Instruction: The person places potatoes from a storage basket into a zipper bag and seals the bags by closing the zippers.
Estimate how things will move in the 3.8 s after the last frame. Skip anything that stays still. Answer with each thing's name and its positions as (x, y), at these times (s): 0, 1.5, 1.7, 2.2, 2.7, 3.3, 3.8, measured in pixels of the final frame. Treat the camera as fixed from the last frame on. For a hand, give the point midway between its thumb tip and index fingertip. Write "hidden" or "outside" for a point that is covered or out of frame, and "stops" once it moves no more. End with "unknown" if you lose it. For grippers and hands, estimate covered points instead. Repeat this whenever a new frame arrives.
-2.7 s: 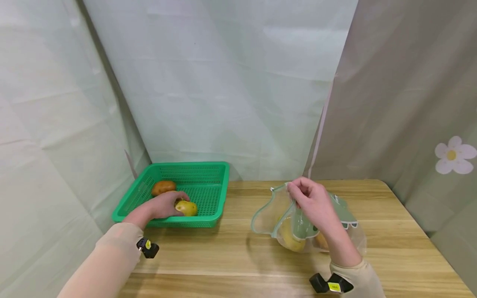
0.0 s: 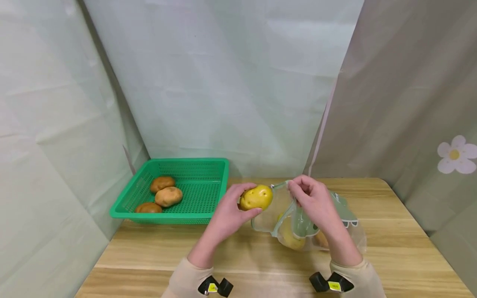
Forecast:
clear zipper bag with green print: (306, 219) (307, 219) (307, 219) (308, 219) (308, 220) (300, 210) (291, 196)
yellow potato: (256, 198) (280, 209) (280, 209) (280, 209) (280, 209) (281, 202) (276, 187)
left hand: (251, 199) (257, 199) (251, 201) (247, 212) (246, 218) (249, 192) (249, 163)
right hand: (282, 189) (281, 188) (282, 188) (283, 189) (284, 187) (295, 174) (313, 161)

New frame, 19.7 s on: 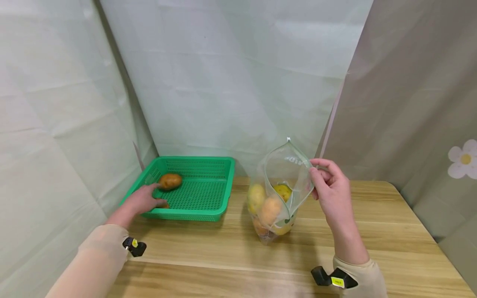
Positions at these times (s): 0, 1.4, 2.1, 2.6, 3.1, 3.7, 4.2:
brown potato: (158, 205) (161, 204) (162, 203) (163, 202) (164, 202) (164, 197) (170, 187)
left hand: (155, 194) (159, 200) (159, 201) (159, 201) (159, 200) (160, 194) (166, 184)

